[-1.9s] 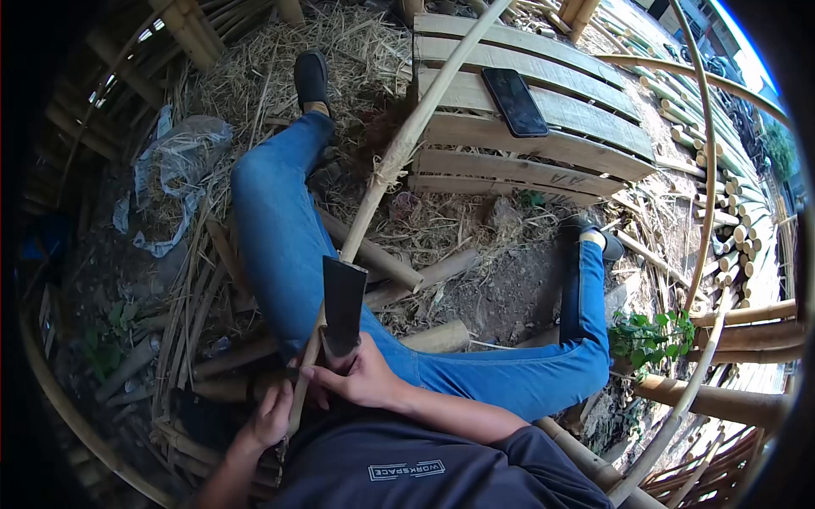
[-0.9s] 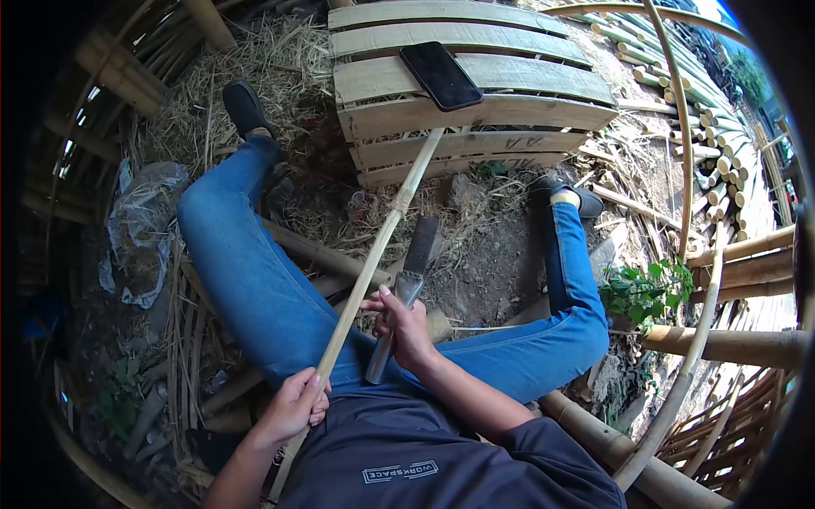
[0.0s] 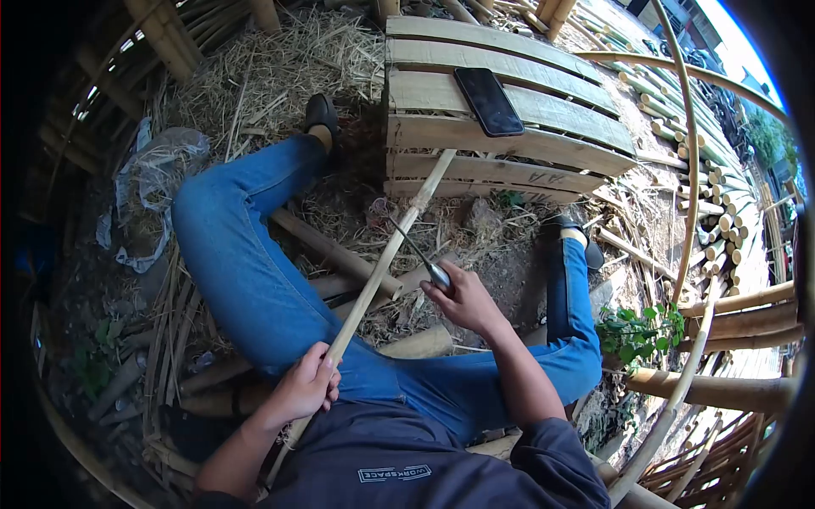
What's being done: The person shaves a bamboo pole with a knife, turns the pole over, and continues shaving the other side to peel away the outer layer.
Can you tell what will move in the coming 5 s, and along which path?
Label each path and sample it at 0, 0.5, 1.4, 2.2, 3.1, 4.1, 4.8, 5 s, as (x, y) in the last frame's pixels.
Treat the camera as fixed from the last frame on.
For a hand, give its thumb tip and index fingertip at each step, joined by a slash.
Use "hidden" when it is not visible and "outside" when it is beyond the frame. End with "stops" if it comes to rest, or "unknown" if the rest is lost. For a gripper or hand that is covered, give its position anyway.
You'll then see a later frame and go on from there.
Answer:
long pale bamboo strip: (362, 305) (360, 305) (373, 303) (374, 304) (378, 294) stops
broad-bladed knife with metal handle: (427, 262) (406, 279) (407, 278) (442, 252) (456, 240) (416, 277) (465, 243) (431, 261)
left hand: (331, 356)/(339, 363) (356, 329)/(360, 325) (376, 311)/(373, 321) (377, 311)/(372, 320) (383, 282)/(379, 307) (383, 282)/(386, 296) (382, 279)/(378, 303) (383, 281)/(382, 303)
right hand: (426, 286)/(445, 285) (417, 302)/(431, 295) (422, 296)/(432, 297) (452, 277)/(460, 275) (468, 258)/(474, 263) (437, 288)/(435, 280) (474, 261)/(481, 265) (443, 277)/(446, 275)

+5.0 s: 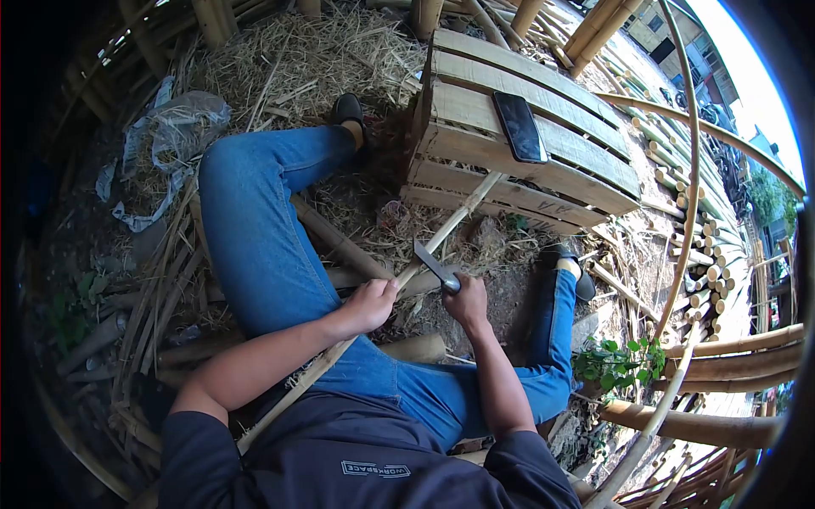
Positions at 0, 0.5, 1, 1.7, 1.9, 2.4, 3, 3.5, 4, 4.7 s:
broad-bladed knife with metal handle: (439, 268) (449, 261) (450, 260) (476, 246) (456, 260) (448, 252) (455, 250) (432, 269) (464, 249) (429, 271)
right hand: (449, 285)/(452, 284) (454, 282)/(458, 285) (453, 279)/(456, 279) (481, 267)/(485, 275) (454, 272)/(464, 284) (459, 275)/(462, 279) (446, 272)/(461, 279) (444, 287)/(448, 287) (465, 271)/(466, 274) (438, 289)/(437, 285)

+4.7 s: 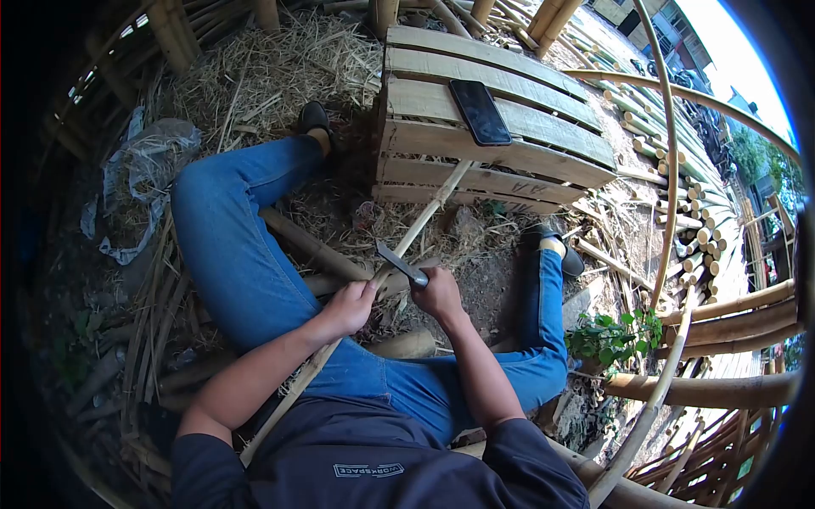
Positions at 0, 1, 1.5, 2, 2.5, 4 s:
broad-bladed knife with metal handle: (406, 267) (440, 238) (413, 261) (441, 238) (419, 267) (440, 237)
right hand: (418, 284)/(416, 280) (437, 255)/(446, 266) (428, 277)/(427, 274) (449, 259)/(450, 258) (424, 280)/(434, 286) (440, 256)/(443, 259)

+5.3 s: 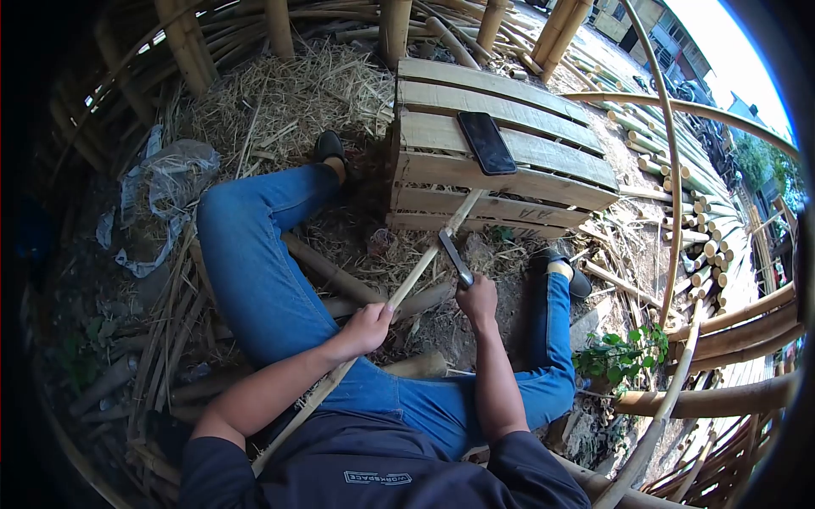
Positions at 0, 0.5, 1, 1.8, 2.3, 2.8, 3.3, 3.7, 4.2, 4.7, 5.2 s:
broad-bladed knife with metal handle: (457, 260) (419, 296) (456, 265) (415, 296) (451, 268) (418, 291) (453, 266) (446, 277) (413, 292) (416, 292) (454, 271)
right hand: (464, 282)/(467, 280) (423, 311)/(429, 313) (461, 285)/(465, 290) (430, 315)/(432, 314) (459, 288)/(465, 292) (424, 305)/(433, 311) (458, 288)/(461, 291) (441, 293)/(456, 303) (430, 313)/(431, 310) (435, 305)/(436, 302) (461, 293)/(461, 292)

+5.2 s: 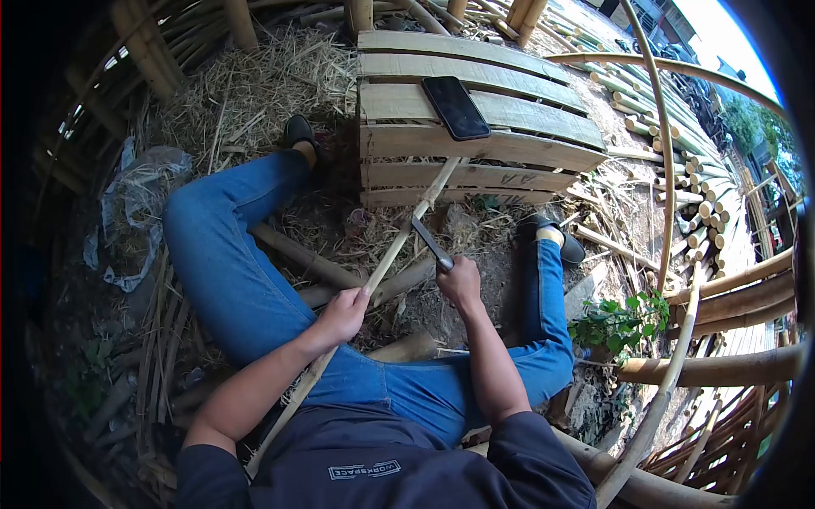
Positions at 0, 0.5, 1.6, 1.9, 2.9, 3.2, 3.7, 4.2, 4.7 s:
broad-bladed knife with metal handle: (434, 246) (398, 271) (399, 268) (428, 249) (418, 250) (444, 240) (396, 272) (413, 244) (447, 237)
right hand: (444, 269)/(444, 268) (417, 286)/(418, 284) (422, 286)/(424, 282) (440, 273)/(443, 272) (435, 270)/(440, 271) (451, 263)/(458, 264) (397, 289)/(412, 291) (430, 264)/(434, 265) (443, 255)/(453, 263)

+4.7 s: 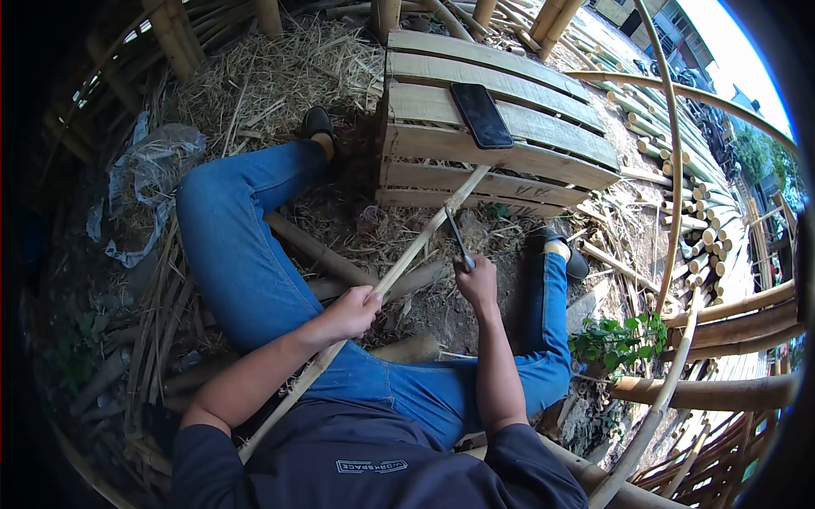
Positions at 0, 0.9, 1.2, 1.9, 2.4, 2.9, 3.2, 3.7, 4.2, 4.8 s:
broad-bladed knife with metal handle: (460, 242) (463, 236) (455, 246) (434, 257) (443, 241) (463, 237) (430, 254) (438, 245) (465, 245) (448, 239)
left hand: (381, 297)/(378, 309) (370, 307)/(366, 290) (378, 303)/(372, 298) (379, 278)/(377, 303) (381, 275)/(374, 302) (379, 281)/(379, 302) (385, 290)/(380, 300) (385, 293)/(377, 297) stops
right hand: (455, 260)/(464, 269) (473, 260)/(477, 261) (464, 268)/(467, 267) (449, 276)/(451, 273) (453, 260)/(454, 260) (460, 255)/(467, 263) (444, 273)/(444, 269) (455, 267)/(457, 266) (475, 268)/(478, 268) (462, 265)/(464, 263)

